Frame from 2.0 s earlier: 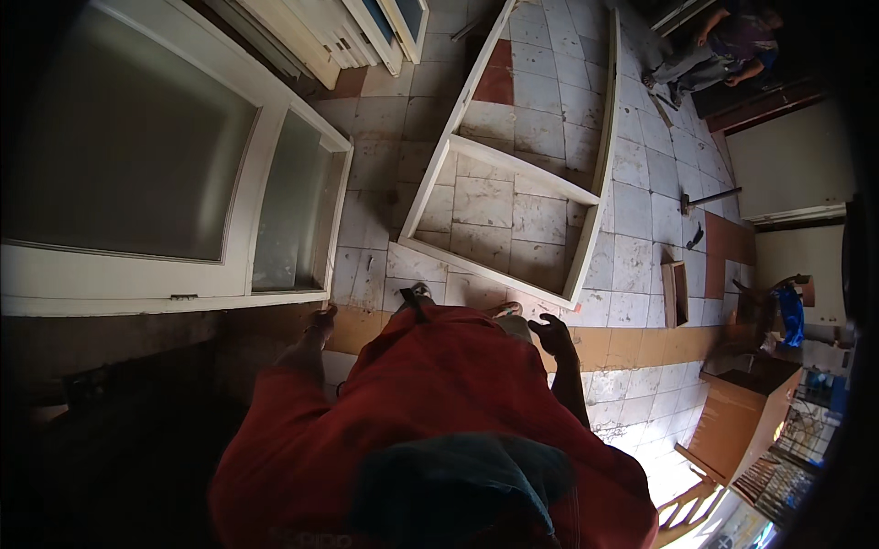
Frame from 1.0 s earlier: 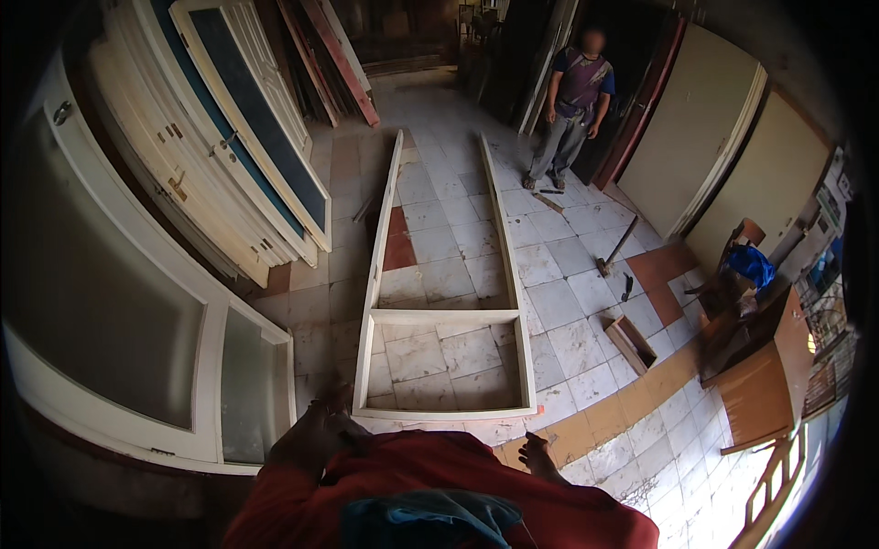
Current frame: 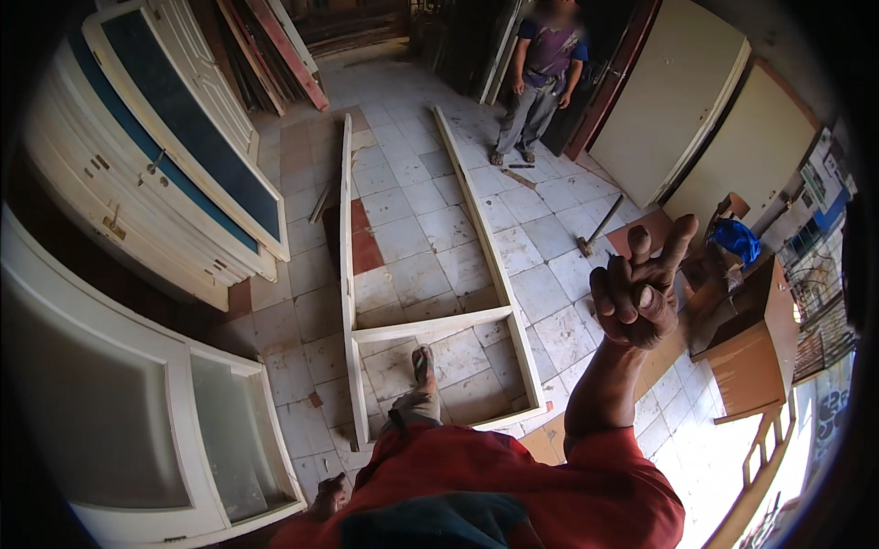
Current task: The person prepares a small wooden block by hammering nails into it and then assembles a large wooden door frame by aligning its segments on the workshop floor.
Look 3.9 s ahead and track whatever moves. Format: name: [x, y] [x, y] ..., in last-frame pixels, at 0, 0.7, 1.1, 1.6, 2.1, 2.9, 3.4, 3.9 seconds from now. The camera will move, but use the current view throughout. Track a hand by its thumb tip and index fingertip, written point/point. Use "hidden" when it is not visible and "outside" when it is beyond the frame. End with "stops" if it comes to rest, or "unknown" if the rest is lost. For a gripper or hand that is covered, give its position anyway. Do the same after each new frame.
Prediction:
left hand: [337, 467]/[341, 475] [413, 265]/[413, 272] [392, 307]/[388, 316] [457, 257]/[452, 267] [512, 217]/[503, 226] [526, 169]/[521, 177] [553, 170]/[545, 178] [575, 247]/[573, 255]
right hand: [647, 300]/[682, 201] [536, 421]/[536, 432] [552, 400]/[562, 403] [595, 299]/[598, 307] [600, 238]/[600, 245] [610, 221]/[607, 223] [604, 227]/[605, 231] [588, 191]/[588, 194]

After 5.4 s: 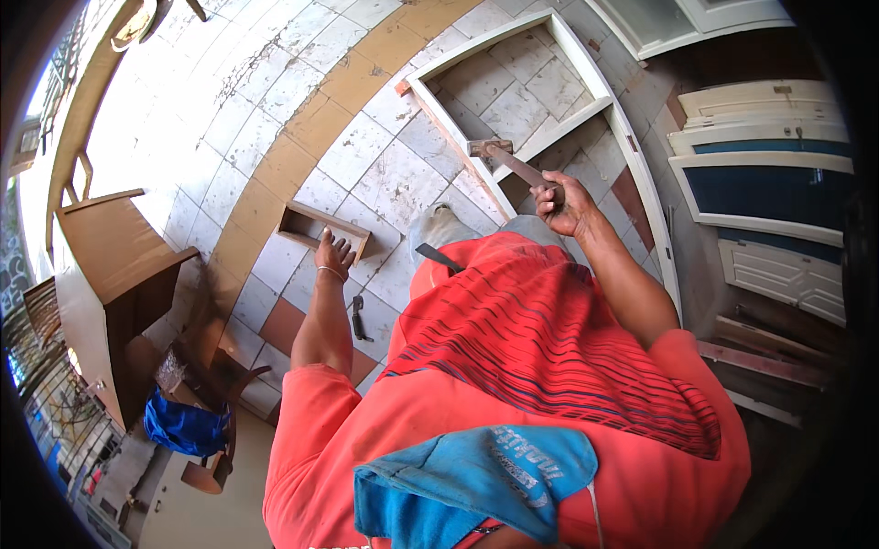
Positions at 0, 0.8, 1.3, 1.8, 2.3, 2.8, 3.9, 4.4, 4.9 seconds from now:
long-handled sledgehammer: [514, 165] [454, 234] [540, 251] [551, 319] [478, 280] [455, 231] [472, 287] [405, 70] [443, 151]
left hand: [333, 226]/[340, 232] [457, 224]/[463, 225] [401, 248]/[394, 244] [285, 163]/[284, 170] [313, 13]/[316, 12] [212, 7]/[212, 12] [266, 22]/[265, 23] [249, 11]/[252, 11] [265, 0]/[269, 2]
right hand: [546, 176]/[540, 185] [501, 248]/[492, 263] [536, 253]/[533, 257] [558, 317]/[559, 310] [485, 288]/[483, 294] [444, 213]/[443, 215] [467, 274]/[462, 268] [385, 75]/[383, 76] [431, 158]/[427, 160]

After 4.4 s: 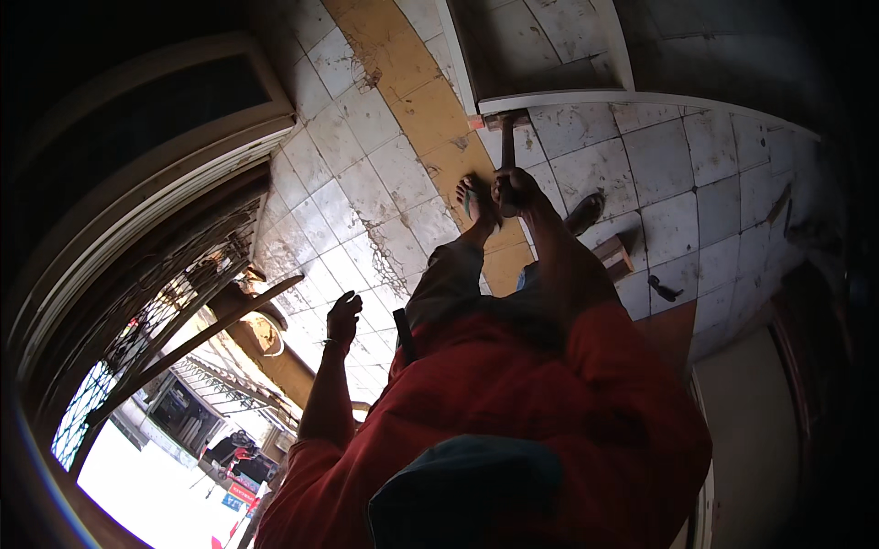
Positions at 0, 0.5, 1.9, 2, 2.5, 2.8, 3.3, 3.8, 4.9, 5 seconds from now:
long-handled sledgehammer: [508, 151] [635, 182] [640, 180] [643, 179] [620, 83] [518, 64] [524, 39] [501, 68] [658, 192] [644, 196]
left hand: [356, 300]/[355, 291] [346, 276]/[346, 266] [464, 181]/[456, 165] [477, 165]/[468, 149] [399, 145]/[392, 145] [322, 215]/[322, 216] [353, 134]/[353, 131] [365, 266]/[364, 268] [390, 62]/[391, 63] [390, 59]/[390, 60]
right hand: [502, 172]/[502, 175] [632, 196]/[630, 199] [625, 215]/[619, 217] [626, 221]/[622, 222] [610, 120]/[609, 126] [490, 82]/[492, 85] [517, 63]/[517, 68] [477, 82]/[475, 88] [637, 213]/[636, 209] [625, 224]/[627, 225]

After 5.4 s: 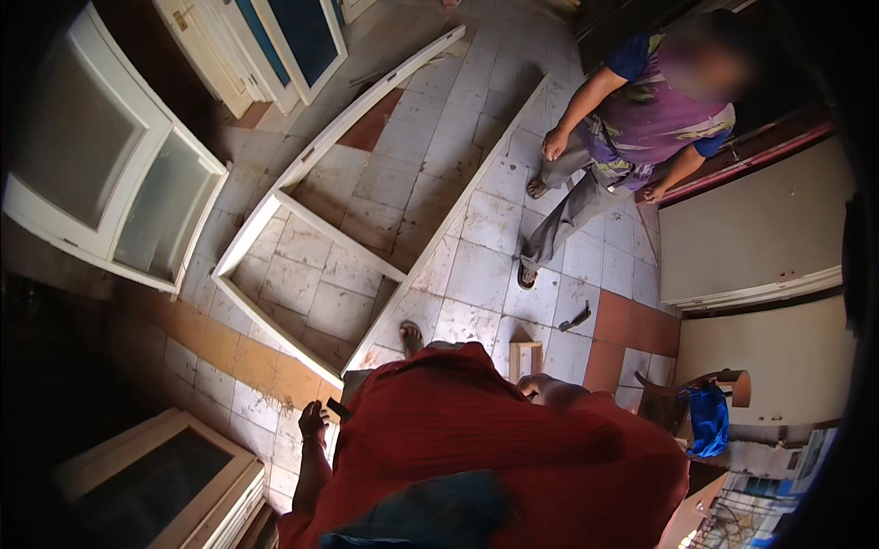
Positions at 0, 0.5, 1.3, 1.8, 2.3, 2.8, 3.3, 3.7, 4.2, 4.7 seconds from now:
long-handled sledgehammer: hidden hidden [358, 463] [285, 508] [326, 433] [289, 507] [340, 435] [335, 483] [298, 510] [327, 438]
left hand: [318, 399]/[317, 399] [300, 453]/[298, 448] outside outside outside outside outside outside outside outside
right hand: [518, 400]/[516, 395] [506, 445]/[511, 438] [391, 473]/[393, 464] [310, 504]/[308, 493] [344, 435]/[343, 425] [313, 503]/[314, 490] [353, 436]/[357, 424] [351, 487]/[351, 473] [320, 501]/[310, 491] [347, 445]/[353, 438]

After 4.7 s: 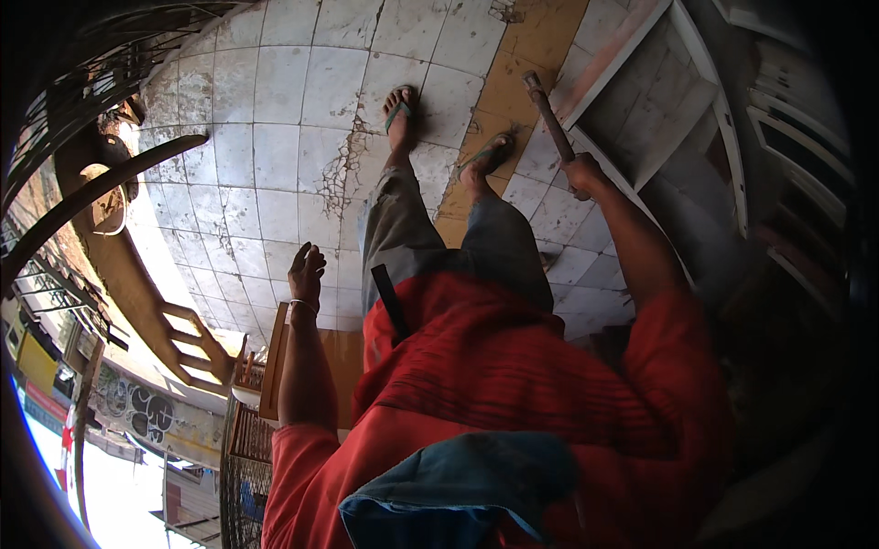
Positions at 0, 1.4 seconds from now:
long-handled sledgehammer: [552, 124] [551, 146]
left hand: [312, 248]/[311, 243] [298, 211]/[300, 206]
right hand: [558, 163]/[567, 172] [576, 199]/[585, 201]

